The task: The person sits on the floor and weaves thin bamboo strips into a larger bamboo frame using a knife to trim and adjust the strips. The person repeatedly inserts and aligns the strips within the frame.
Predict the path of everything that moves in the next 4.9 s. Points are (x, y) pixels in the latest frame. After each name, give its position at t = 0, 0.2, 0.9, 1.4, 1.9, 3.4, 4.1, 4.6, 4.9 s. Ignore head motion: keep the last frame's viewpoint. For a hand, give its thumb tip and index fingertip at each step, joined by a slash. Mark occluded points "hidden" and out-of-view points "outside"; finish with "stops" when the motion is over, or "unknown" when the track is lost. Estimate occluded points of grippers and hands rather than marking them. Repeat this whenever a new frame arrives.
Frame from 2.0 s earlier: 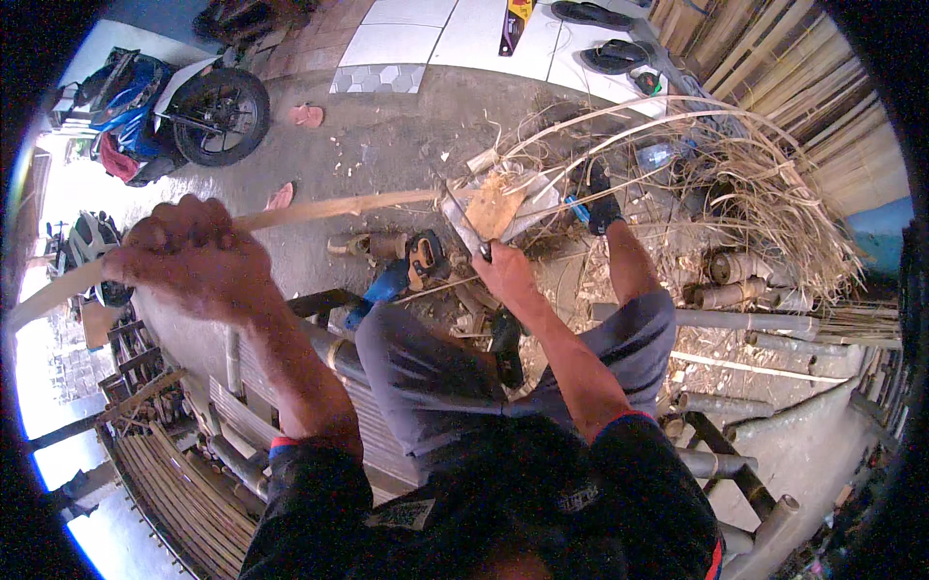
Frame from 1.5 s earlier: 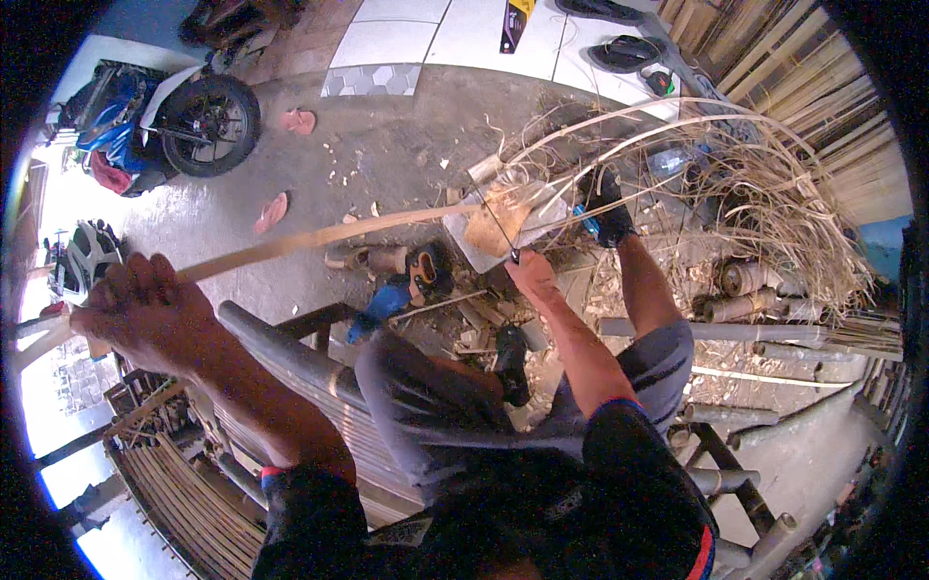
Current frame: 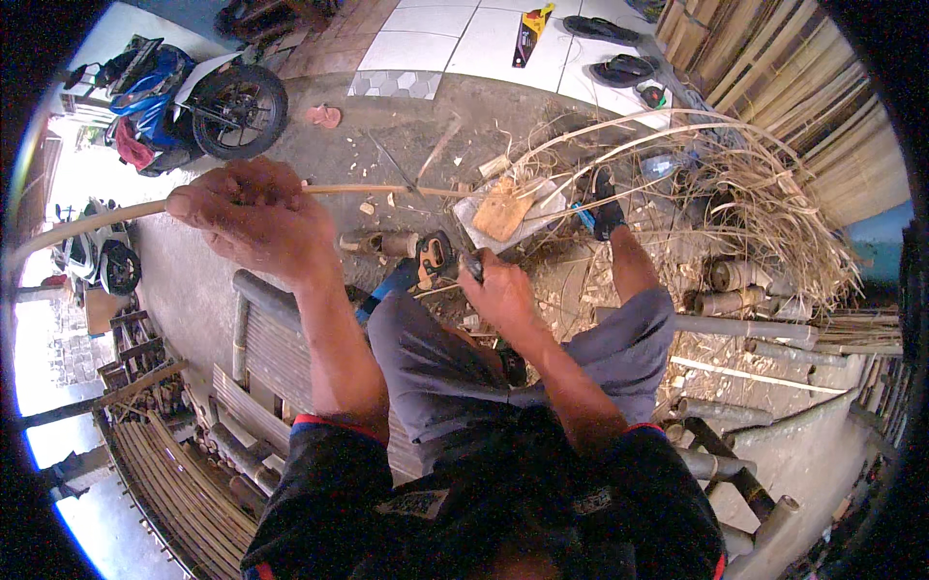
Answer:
long thin bamboo strip: (232, 196) (240, 194) (225, 184) (218, 179) (301, 165) (175, 233) (167, 519) (243, 525) (324, 484)
long knife with black handle: (463, 241) (453, 262) (486, 226) (518, 226) (461, 237) (530, 229) (354, 388) (335, 411) (315, 424)
left hand: (165, 217)/(229, 194) (164, 206)/(224, 191) (145, 183)/(193, 182) (144, 179)/(186, 177) (271, 146)/(300, 160) (136, 246)/(182, 218) (141, 522)/(149, 510) (233, 514)/(231, 503) (311, 481)/(313, 463)
right hand: (456, 275)/(474, 266) (459, 270)/(476, 262) (497, 254)/(512, 259) (523, 263)/(534, 262) (453, 252)/(469, 250) (538, 257)/(550, 260) (381, 389)/(393, 378) (384, 411)/(373, 388) (336, 423)/(351, 424)

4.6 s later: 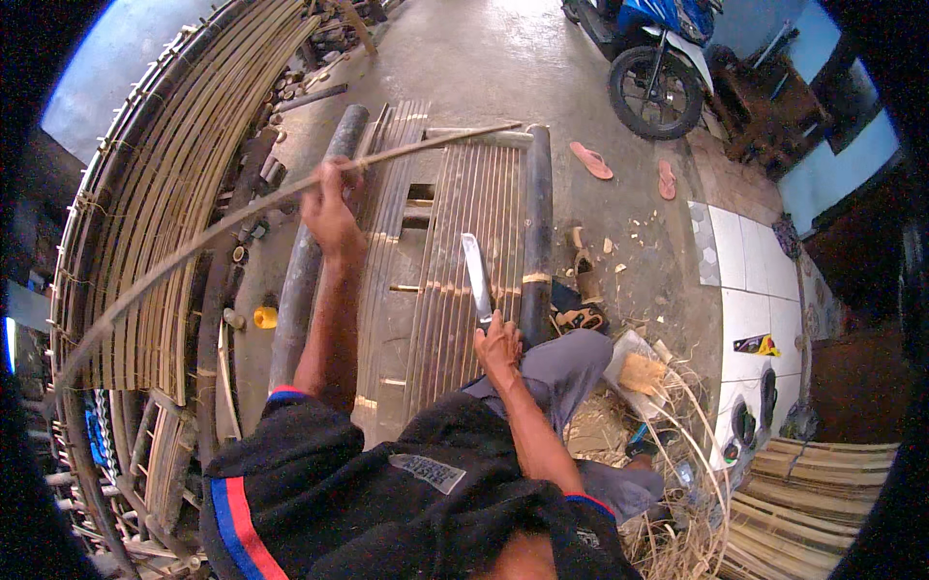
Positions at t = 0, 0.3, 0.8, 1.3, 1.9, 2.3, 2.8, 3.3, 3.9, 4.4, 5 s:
long thin bamboo strip: (305, 184) (384, 284) (457, 313) (463, 318) (446, 338) (437, 342) (435, 339) (431, 340) (415, 332) (407, 380) (404, 391)
left hand: (323, 170)/(335, 162) (390, 270)/(403, 264) (474, 352)/(469, 338) (480, 368)/(472, 345) (443, 457)/(427, 449) (442, 466)/(432, 462) (438, 464)/(433, 462) (434, 465)/(424, 461) (414, 447)/(408, 445) (403, 422)/(402, 424) (406, 450)/(401, 459)
right hand: (477, 329)/(496, 311) (461, 285)/(452, 296) (468, 280)/(463, 289) (501, 254)/(492, 266) (448, 280)/(447, 289) (433, 299)/(432, 308) (429, 299)/(431, 308) (431, 294)/(430, 303) (425, 272)/(422, 285) (402, 350)/(405, 364) (394, 339)/(401, 354)

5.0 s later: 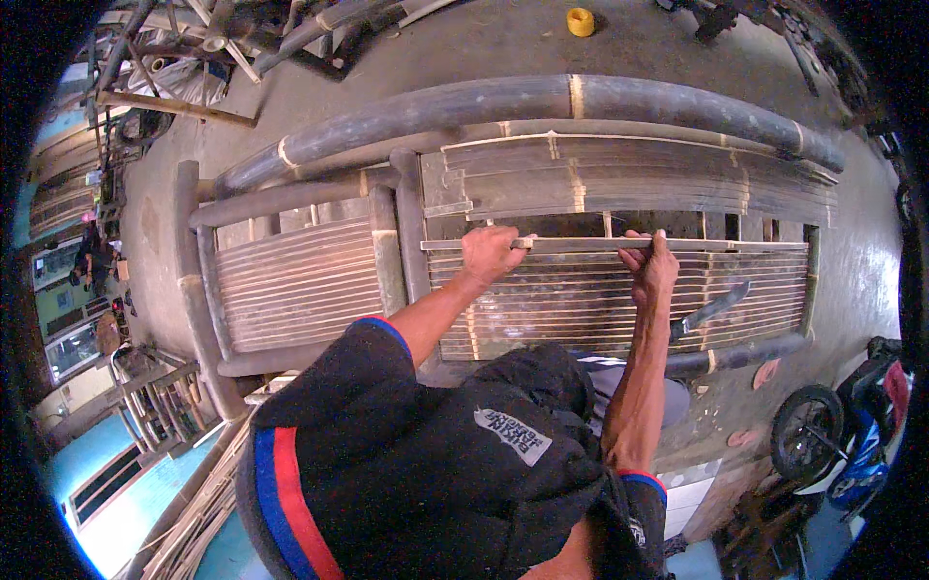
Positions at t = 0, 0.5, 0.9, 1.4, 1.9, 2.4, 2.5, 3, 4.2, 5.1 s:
long thin bamboo strip: (602, 244) (602, 248) (617, 248) (675, 237) (693, 242) (701, 242) (697, 240) (696, 239) (695, 237) (711, 201)
long knife with black handle: (705, 312) (705, 312) (705, 312) (698, 310) (753, 318) (805, 259) (798, 256) (792, 269) (684, 455) (597, 467)
left hand: (525, 250)/(509, 245) (528, 259)/(513, 247) (530, 266)/(523, 232) (662, 267)/(669, 233) (686, 258)/(685, 226) (689, 263)/(690, 231) (688, 263)/(689, 230) (687, 267)/(690, 233) (685, 238)/(702, 221) (701, 201)/(708, 196)
right hand: (663, 230)/(642, 235) (658, 234)/(638, 238) (664, 263)/(664, 272) (654, 328)/(682, 337) (715, 343)/(721, 346) (802, 276)/(805, 269) (797, 267)/(798, 265) (785, 284)/(790, 281) (655, 443)/(653, 438) (577, 447)/(572, 442)

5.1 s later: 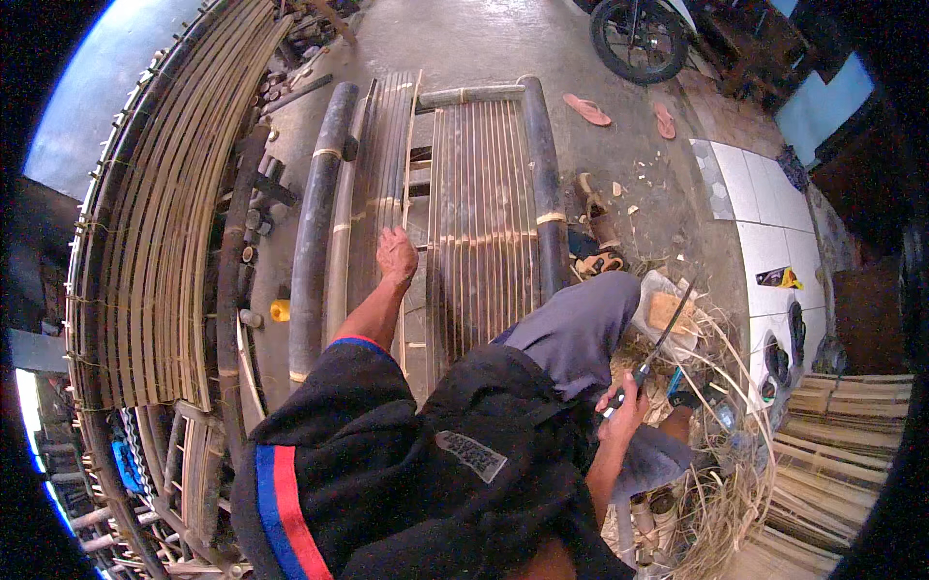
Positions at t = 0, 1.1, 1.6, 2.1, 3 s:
long thin bamboo strip: (404, 232) (449, 74) (759, 26) (784, 194) (779, 214)
long knife with black handle: (656, 348) (659, 360) (662, 361) (678, 368) (726, 272)
left hand: (404, 243)/(400, 235) (482, 1)/(491, 12) unknown
right hand: (631, 374)/(627, 378) (631, 381)/(626, 378) (627, 384)/(623, 387) (637, 394)/(631, 396) (693, 312)/(688, 317)

